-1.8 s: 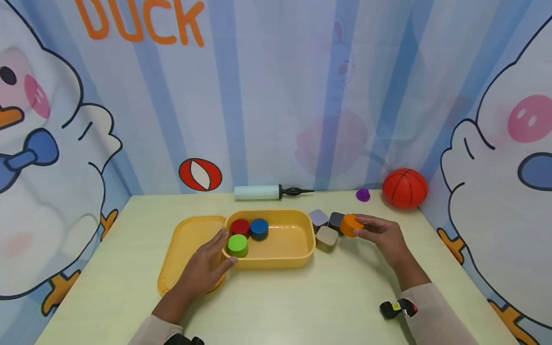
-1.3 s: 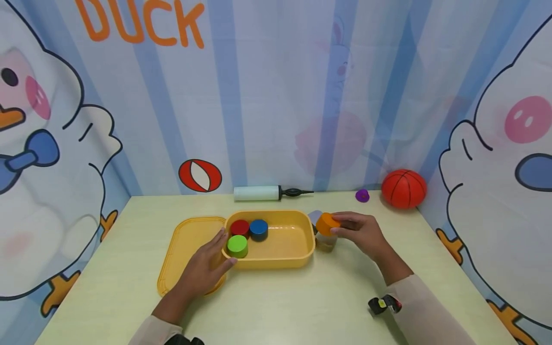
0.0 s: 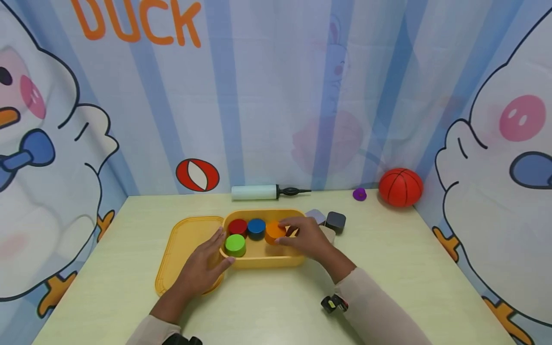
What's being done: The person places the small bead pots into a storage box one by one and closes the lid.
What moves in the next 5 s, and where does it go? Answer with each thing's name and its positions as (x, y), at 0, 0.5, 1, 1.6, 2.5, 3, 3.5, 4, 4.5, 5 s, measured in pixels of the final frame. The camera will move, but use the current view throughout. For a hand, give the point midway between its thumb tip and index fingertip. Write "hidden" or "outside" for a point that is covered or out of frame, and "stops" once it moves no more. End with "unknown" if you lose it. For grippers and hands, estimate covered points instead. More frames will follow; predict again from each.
round orange bead pot: (275, 232) (266, 241) (264, 244) (256, 244) stops
right hand: (276, 228) (268, 235) (264, 238) (262, 239) (275, 224) (297, 218) (317, 216) (328, 215) (331, 217) (332, 219)

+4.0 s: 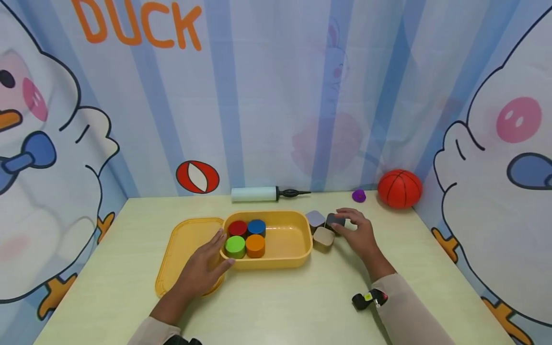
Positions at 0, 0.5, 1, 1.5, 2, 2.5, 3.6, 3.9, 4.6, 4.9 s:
square dark grey bead pot: (336, 222) (335, 223) (335, 223) (336, 221) (338, 214) (325, 210) (290, 217) (284, 221) (276, 227) (275, 230)
right hand: (328, 216) (331, 219) (331, 220) (334, 218) (336, 213) (326, 210) (293, 212) (286, 216) (278, 222) (277, 224)

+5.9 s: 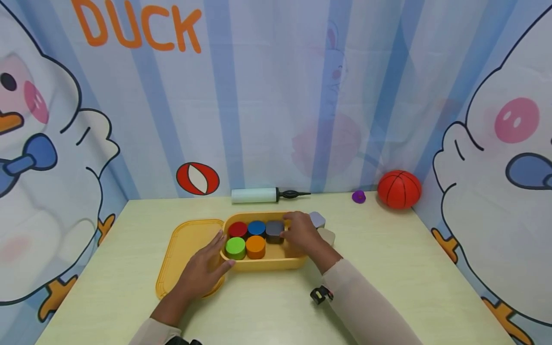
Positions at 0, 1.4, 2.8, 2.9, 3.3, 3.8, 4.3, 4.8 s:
square lavender bead pot: (317, 219) (315, 221) (314, 219) (315, 218) (318, 211) (310, 207) (292, 219) (282, 231)
right hand: (280, 222) (313, 214) (312, 217) (312, 215) (315, 209) (310, 206) (294, 217) (285, 229)

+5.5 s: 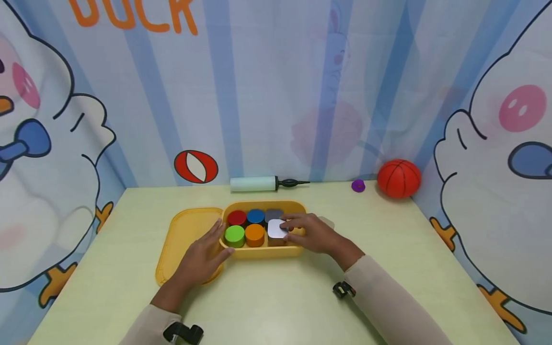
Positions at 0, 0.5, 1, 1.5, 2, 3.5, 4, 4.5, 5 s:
right hand: (281, 229) (279, 230) (279, 229) (278, 228) (287, 221) (318, 220) (320, 224) (321, 222) (327, 207)

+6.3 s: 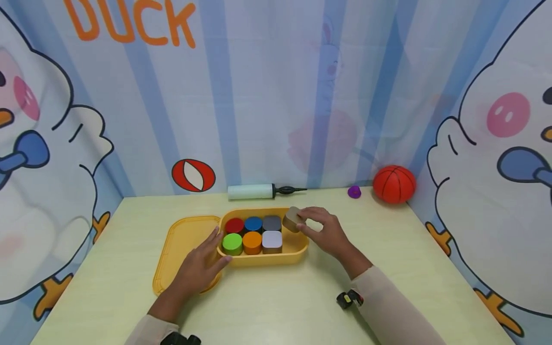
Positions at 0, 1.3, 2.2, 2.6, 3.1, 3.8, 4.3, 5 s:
square beige bead pot: (293, 219) (291, 228) stops
right hand: (296, 216) (292, 225) (291, 226) (287, 225) (267, 234) (231, 260) (226, 279) (216, 283)

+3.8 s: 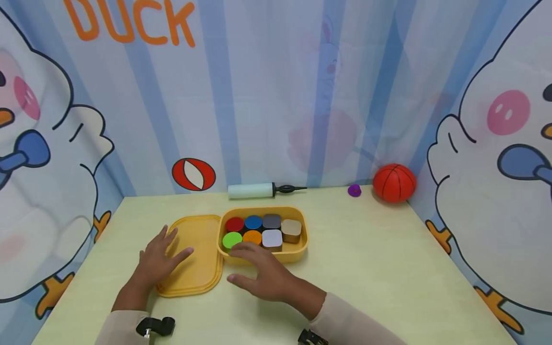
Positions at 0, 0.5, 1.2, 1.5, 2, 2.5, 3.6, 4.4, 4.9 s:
yellow storage box lid: (191, 254) (191, 254) (191, 254) (191, 254) (185, 250) (173, 234) (231, 209) (244, 207) (251, 197)
left hand: (192, 235) (190, 237) (193, 240) (192, 239) (177, 228) (169, 225) (211, 215) (221, 210) (217, 200)
right hand: (231, 258) (226, 277) (216, 282) (215, 284) (209, 281) (203, 271) (248, 223) (281, 190) (286, 189)

